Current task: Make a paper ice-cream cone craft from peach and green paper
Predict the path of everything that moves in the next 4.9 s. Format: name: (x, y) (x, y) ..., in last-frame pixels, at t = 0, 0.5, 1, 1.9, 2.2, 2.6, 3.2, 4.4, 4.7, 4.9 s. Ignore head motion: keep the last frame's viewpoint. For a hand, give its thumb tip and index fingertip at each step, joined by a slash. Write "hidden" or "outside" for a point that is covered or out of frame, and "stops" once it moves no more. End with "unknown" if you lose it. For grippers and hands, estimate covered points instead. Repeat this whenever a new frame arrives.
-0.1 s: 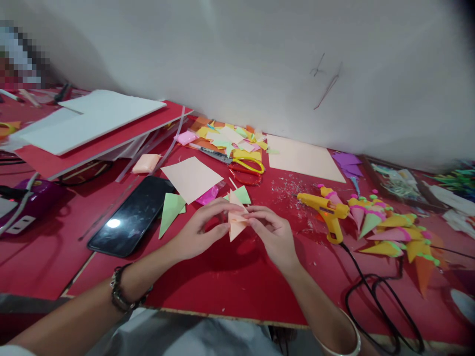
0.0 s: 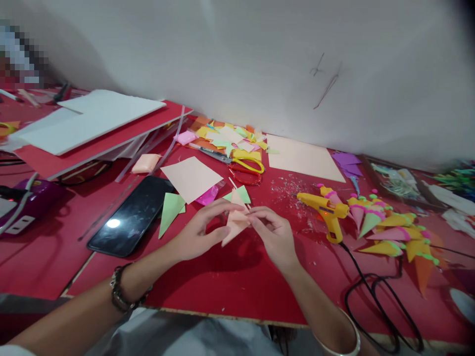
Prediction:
small folded peach paper: (236, 223) (236, 218) (233, 225) (238, 220) (236, 231) (227, 234) (230, 229) (232, 226) (233, 230) (234, 236)
left hand: (232, 226)/(243, 211) (234, 219)/(237, 203) (237, 221)/(234, 229) (235, 217)/(227, 229) (237, 220)/(235, 228) (231, 213)/(224, 227) (232, 223)/(230, 241) (241, 235)/(234, 252) (243, 241)/(222, 262) (241, 246)/(222, 266)
right hand: (251, 217)/(246, 219) (246, 220)/(249, 206) (243, 223)/(240, 234) (250, 219)/(246, 241) (240, 226)/(247, 247) (241, 238)/(234, 220) (241, 229)/(244, 230) (238, 229)/(239, 238) (239, 227)/(244, 245) (235, 232)/(241, 243)

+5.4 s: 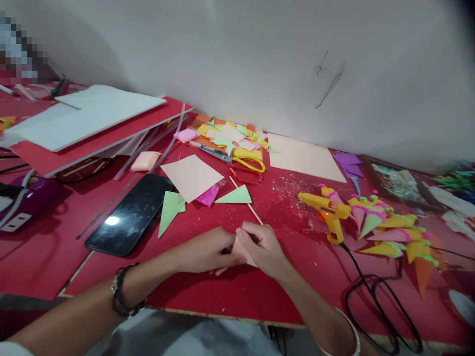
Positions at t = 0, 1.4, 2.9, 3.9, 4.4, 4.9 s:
small folded peach paper: (242, 249) (234, 207) (236, 209) (236, 209) (236, 209) (223, 194)
peach paper sheet: (191, 177) (191, 177) (218, 192) (267, 243) (254, 243) (253, 247)
folded green paper triangle: (237, 196) (237, 196) (237, 196) (237, 196) (237, 196) (229, 180)
left hand: (245, 257)/(222, 277) (234, 215)/(229, 231) (197, 187)/(199, 187) (232, 257)/(239, 255) (244, 284)/(252, 274) (228, 228)/(235, 210)
right hand: (239, 230)/(252, 246) (250, 213)/(241, 204) (259, 224)/(260, 191) (298, 249)/(290, 250) (270, 272)/(258, 273) (281, 268)/(267, 266)

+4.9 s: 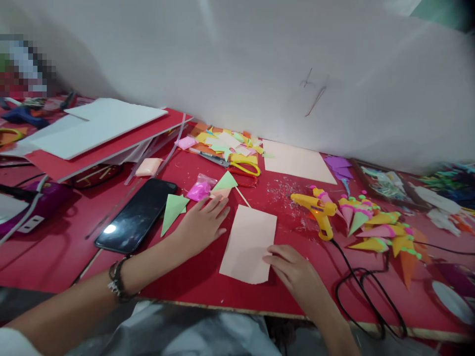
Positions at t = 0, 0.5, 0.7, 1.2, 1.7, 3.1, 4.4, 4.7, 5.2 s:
peach paper sheet: (249, 244) (248, 242) (247, 238) (243, 236) (242, 235) (241, 236) (245, 234) stops
left hand: (226, 227)/(232, 210) (229, 274)/(245, 231) (228, 277)/(243, 227) (236, 259)/(240, 222) (236, 258)/(238, 218) (232, 265)/(238, 223) (223, 271)/(240, 237) stops
right hand: (275, 262)/(262, 261) (266, 254)/(260, 255) (257, 239)/(257, 245) (247, 231)/(251, 235) (246, 229)/(250, 233) (244, 226)/(248, 231) (256, 272)/(241, 260) (282, 252)/(268, 241) (277, 243)/(269, 229)

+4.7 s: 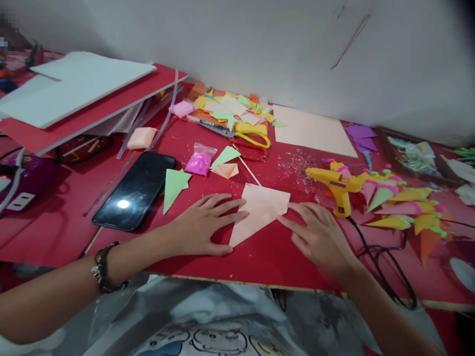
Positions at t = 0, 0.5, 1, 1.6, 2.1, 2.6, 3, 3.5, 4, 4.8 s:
peach paper sheet: (256, 210) (256, 210) (261, 205) (273, 216) (247, 229) (248, 219) (246, 219) (251, 213) (252, 213) (246, 214)
left hand: (230, 247)/(249, 214) (229, 250)/(249, 215) (249, 250)/(258, 209) (244, 206)/(256, 204) (231, 242)/(243, 235) (228, 238)/(229, 235) (226, 232)/(215, 232) (233, 261)/(251, 235) (225, 265)/(248, 229) (194, 257)/(221, 226)
right hand: (293, 229)/(279, 219) (288, 221)/(279, 207) (282, 208)/(278, 206) (289, 217)/(292, 190) (260, 247)/(249, 243) (253, 238)/(248, 238) (253, 230)/(256, 229) (254, 227)/(254, 228) (257, 227)/(255, 226) (258, 240)/(234, 230)

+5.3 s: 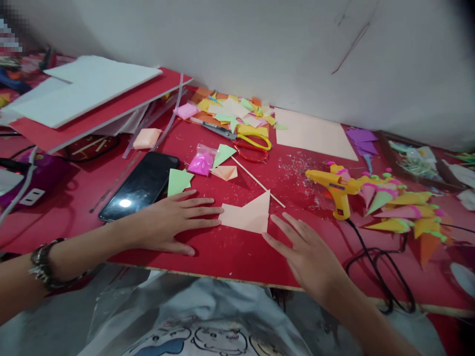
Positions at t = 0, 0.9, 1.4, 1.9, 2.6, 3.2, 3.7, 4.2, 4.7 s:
peach paper sheet: (249, 215) (246, 216) (261, 232) (263, 230) (262, 231) (260, 232) (259, 232) (260, 240) (244, 223)
peach paper strip: hidden hidden hidden hidden (273, 225) (275, 225) (299, 232) (287, 199) (209, 102)
left hand: (195, 252)/(222, 224) (205, 241)/(223, 217) (240, 229)/(247, 219) (249, 229)/(251, 210) (249, 226)/(254, 213) (250, 227)/(254, 215) (251, 229)/(254, 215) (274, 216)/(263, 214) (203, 107)/(200, 120)
right hand: (290, 247)/(264, 236) (257, 226)/(246, 213) (272, 214)/(261, 223) (271, 210)/(266, 208) (277, 217)/(268, 218) (280, 231)/(271, 225) (304, 237)/(293, 233) (288, 214)/(277, 210) (250, 231)/(259, 198)

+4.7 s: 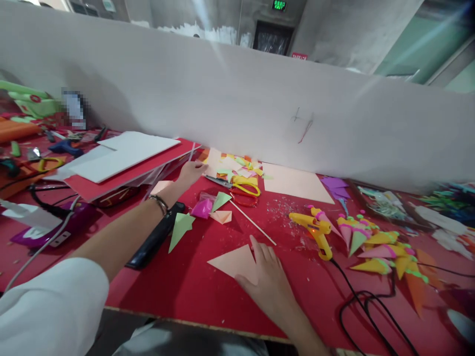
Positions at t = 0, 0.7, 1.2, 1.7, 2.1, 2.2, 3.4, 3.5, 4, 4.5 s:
peach paper sheet: (237, 263) (237, 262) (235, 271) (243, 288) (243, 269) stops
left hand: (209, 167)/(206, 175) (222, 171)/(222, 169) (223, 265)/(239, 273) (221, 291)/(227, 285) (228, 282)/(232, 277) (228, 280)/(231, 276) (220, 273)/(233, 262) (218, 273)/(235, 261) (213, 276)/(235, 257) (213, 276)/(234, 257)
right hand: (244, 271)/(250, 238) (256, 272)/(247, 254) (249, 265)/(242, 263) (266, 293)/(250, 286) (259, 279)/(257, 287) (259, 277)/(258, 287) (259, 268)/(262, 279) (259, 268)/(262, 279) (247, 278)/(231, 264) (258, 292)/(237, 282)

